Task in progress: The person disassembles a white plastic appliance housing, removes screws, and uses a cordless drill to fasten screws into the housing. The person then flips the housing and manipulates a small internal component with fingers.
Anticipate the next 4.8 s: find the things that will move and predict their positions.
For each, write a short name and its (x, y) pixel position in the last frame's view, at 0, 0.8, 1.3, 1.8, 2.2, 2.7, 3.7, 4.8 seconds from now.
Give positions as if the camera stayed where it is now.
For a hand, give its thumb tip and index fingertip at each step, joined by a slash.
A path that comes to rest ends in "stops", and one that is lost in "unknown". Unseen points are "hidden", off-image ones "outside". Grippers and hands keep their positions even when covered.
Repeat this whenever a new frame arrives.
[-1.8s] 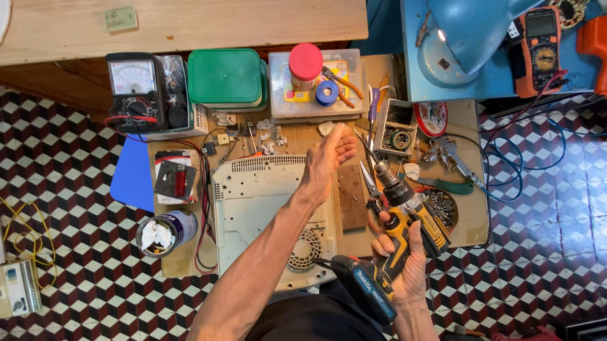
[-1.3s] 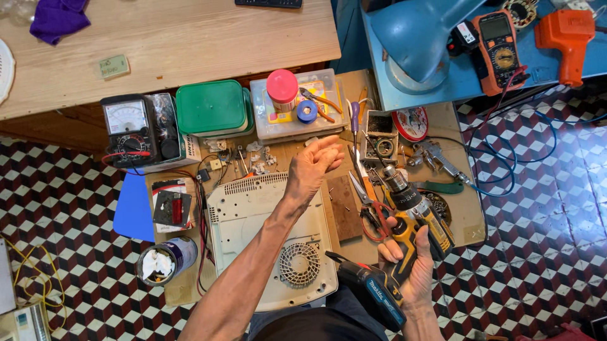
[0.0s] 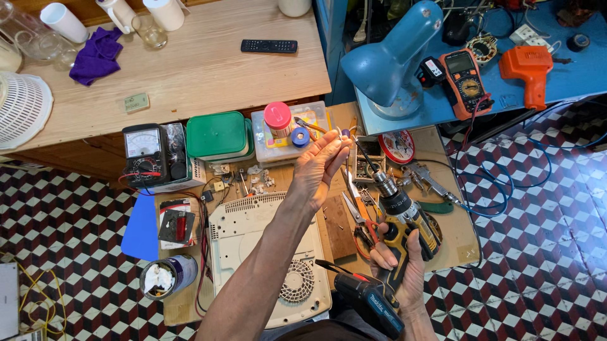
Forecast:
yellow and black cordless drill: (406, 220) (362, 218) (300, 218) (288, 214) (268, 211) (263, 202) stops
small metal screw: (347, 135) (284, 190) (245, 215) (240, 217) (235, 215) hidden hidden hidden
left hand: (335, 142)/(337, 133) (290, 232)/(292, 226) (274, 249)/(265, 234) stops
right hand: (417, 232)/(387, 220) (351, 235)/(350, 220) (285, 240)/(290, 232) (275, 236)/(284, 232) (262, 230)/(272, 210) (265, 220)/(274, 206) (270, 217)/(277, 204) (273, 218)/(283, 203)

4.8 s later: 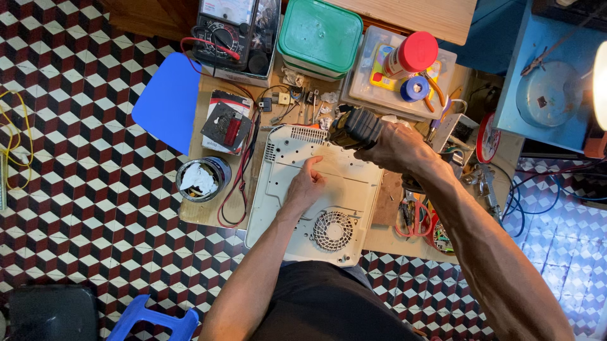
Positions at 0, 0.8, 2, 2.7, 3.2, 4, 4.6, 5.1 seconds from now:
yellow and black cordless drill: (358, 130) (356, 142) (384, 318) (339, 322) (342, 303) (347, 268) (348, 264) (347, 260)
left hand: (325, 181)/(319, 158) (325, 181)/(319, 159) (315, 219)/(321, 211) (309, 237)/(315, 234) (311, 238)/(318, 235) (292, 252)/(294, 250) (297, 245)/(296, 242) (300, 245)/(298, 242)
right hand: (360, 156)/(373, 143) (369, 158)/(350, 122) (365, 331)/(371, 311) (331, 332)/(352, 299) (332, 316)/(350, 284) (341, 287)/(350, 271) stops

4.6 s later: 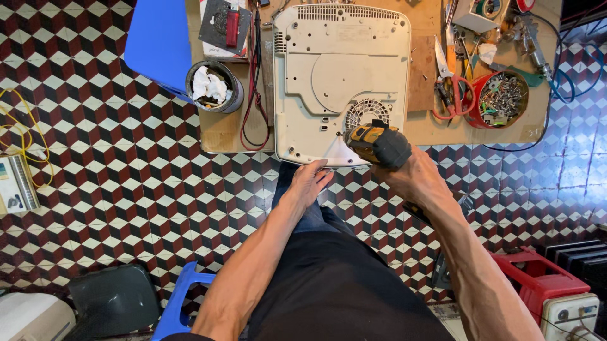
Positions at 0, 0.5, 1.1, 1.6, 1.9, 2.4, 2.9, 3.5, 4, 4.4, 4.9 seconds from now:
yellow and black cordless drill: (379, 146) (378, 143) (378, 142) (377, 139) (375, 141) (375, 140) (381, 143) (478, 169) (539, 154) (575, 176) (531, 127)
left hand: (323, 161)/(321, 161) (325, 161)/(323, 161) (326, 161)/(325, 161) (327, 161)/(326, 161) (326, 161)/(326, 160) (325, 162)/(326, 162) (324, 169)/(326, 169) (322, 125)/(305, 95) (331, 125)/(310, 86) (340, 127)/(319, 96) (368, 168)/(341, 141)
right hand: (378, 168)/(384, 152) (379, 167)/(386, 152) (378, 164)/(382, 133) (379, 160)/(384, 132) (380, 160)/(379, 124) (383, 159)/(376, 119) (387, 164)/(383, 130) (448, 179)/(453, 169) (508, 154)/(509, 143) (565, 168)/(562, 161) (526, 132)/(517, 124)

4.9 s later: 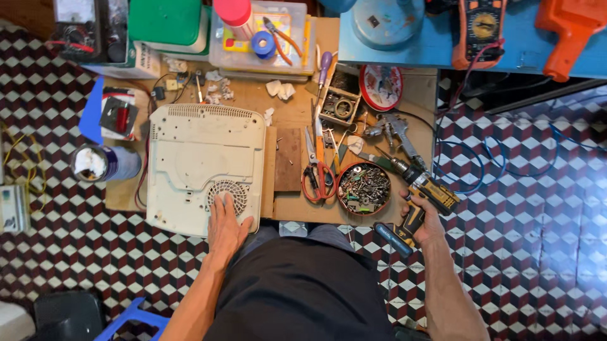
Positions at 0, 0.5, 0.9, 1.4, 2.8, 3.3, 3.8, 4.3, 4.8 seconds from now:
yellow and black cordless drill: (427, 194) (424, 179) (427, 173) stops
white plastic appliance housing: (206, 169) (206, 169) (206, 169) (206, 169) (206, 169) (206, 169) (215, 155) (215, 161) (208, 159)
left hand: (250, 221)/(226, 195) (259, 225)/(229, 200) (259, 224)/(236, 199) (240, 217)/(234, 200) (225, 197)/(228, 188) (224, 187)/(226, 181) (162, 192)/(166, 195) (163, 193)/(176, 197) (142, 191)/(156, 201)
right hand: (414, 199)/(412, 191) (403, 200)/(414, 209) (308, 167)/(313, 163) (297, 160)/(299, 156) (292, 136)/(294, 134) (356, 164)/(354, 165) (301, 169)/(300, 178) (286, 168)/(282, 175) (284, 171)/(281, 181)

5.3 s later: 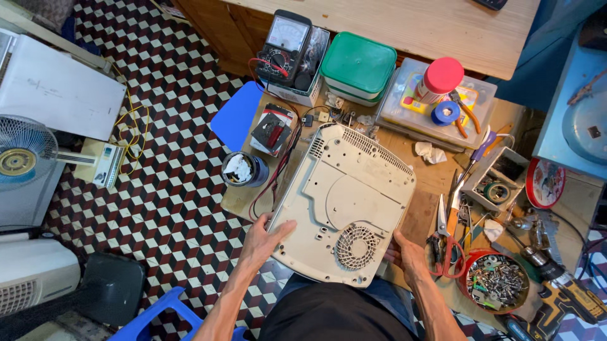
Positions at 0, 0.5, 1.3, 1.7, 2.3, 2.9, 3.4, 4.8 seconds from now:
white plastic appliance housing: (343, 204) (352, 197) (379, 197) (381, 193) (388, 189) (392, 193) (391, 193) (391, 202)
left hand: (292, 224)/(281, 220) (328, 217)/(308, 199) (349, 227)/(335, 193) (469, 196)/(455, 160) (451, 190)/(436, 158) (446, 196)/(439, 164) (444, 198)/(438, 165) (451, 205)/(446, 174)
right hand: (397, 232)/(386, 239) (378, 236)/(372, 234) (461, 199)/(464, 164) (450, 196)/(459, 158) (461, 194)/(468, 157) (464, 198)/(468, 176) (467, 199)/(463, 180) (463, 210)/(461, 185)

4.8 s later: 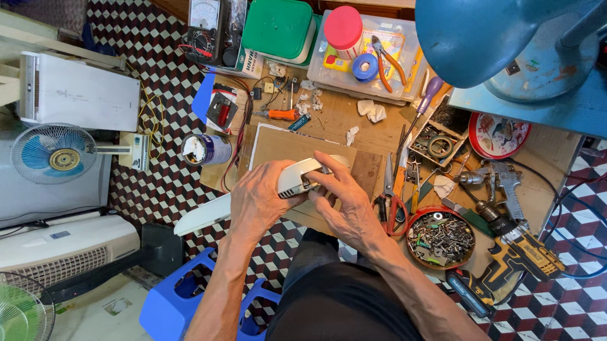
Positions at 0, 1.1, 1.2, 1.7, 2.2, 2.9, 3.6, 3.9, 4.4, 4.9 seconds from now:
white plastic appliance housing: (263, 196) (249, 181) (249, 182) (239, 200) (244, 198) (262, 183) (257, 173) (261, 159) (262, 157) (269, 187)
left hand: (308, 196)/(293, 166) (294, 169)/(279, 133) (294, 173)/(277, 137) (297, 193)/(276, 162) (298, 192)/(279, 159) (303, 168)/(285, 132) (300, 162)/(285, 130) (299, 148)/(282, 116) (296, 146)/(280, 118) (315, 189)/(297, 158)
right hand: (317, 200)/(308, 175) (315, 155)/(315, 139) (315, 158)/(315, 144) (314, 187)/(307, 170) (322, 189)/(313, 170) (328, 158)/(315, 140) (313, 156)/(299, 137) (319, 142)/(311, 124) (319, 143)/(308, 117) (344, 187)/(338, 172)

